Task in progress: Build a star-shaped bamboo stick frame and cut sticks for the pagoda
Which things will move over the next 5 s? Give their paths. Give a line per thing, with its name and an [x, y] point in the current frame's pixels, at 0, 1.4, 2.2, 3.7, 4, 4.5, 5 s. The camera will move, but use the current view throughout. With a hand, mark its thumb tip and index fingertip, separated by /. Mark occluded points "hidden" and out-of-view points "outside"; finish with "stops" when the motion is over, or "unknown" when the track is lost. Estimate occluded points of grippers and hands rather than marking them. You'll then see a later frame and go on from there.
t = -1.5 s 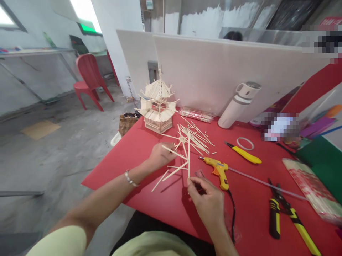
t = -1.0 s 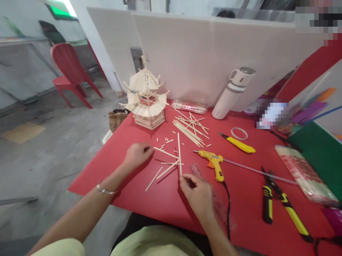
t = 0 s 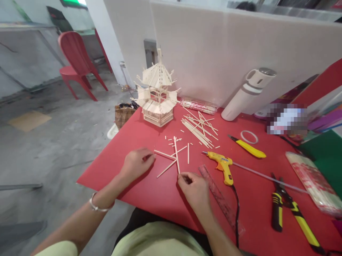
star-shaped bamboo stick frame: [176, 159] [168, 164] stops
left hand: [153, 155]/[151, 160] [164, 169]/[166, 167] [163, 169]/[166, 169] [164, 170]/[166, 170] [164, 170]/[166, 169] [163, 170]/[166, 170] [160, 168]/[164, 169]
right hand: [182, 176]/[179, 178] [172, 170]/[169, 167] [171, 170]/[168, 170] [170, 170]/[169, 171] [171, 170]/[169, 171] [171, 170]/[168, 170] [172, 172]/[172, 176]

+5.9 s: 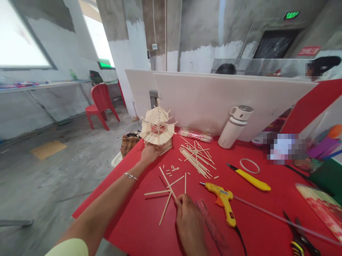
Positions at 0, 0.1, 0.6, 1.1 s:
star-shaped bamboo stick frame: [171, 191] [170, 191] [174, 186] [177, 183]
bamboo stick pagoda model: [158, 129] [158, 129] [150, 125] [131, 121]
right hand: [181, 199]/[178, 206] [179, 198]/[176, 205] [182, 197]/[176, 199] [182, 195]/[177, 193]

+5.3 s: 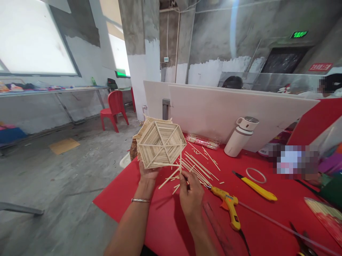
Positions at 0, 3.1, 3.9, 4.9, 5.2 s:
star-shaped bamboo stick frame: [180, 167] [180, 184] stops
clear plastic ruler: [215, 227] [175, 118] [173, 119] stops
left hand: [144, 152]/[149, 148] [149, 155]/[149, 159] stops
right hand: [183, 176]/[180, 174] [180, 124]/[177, 113] [179, 125]/[174, 114] stops

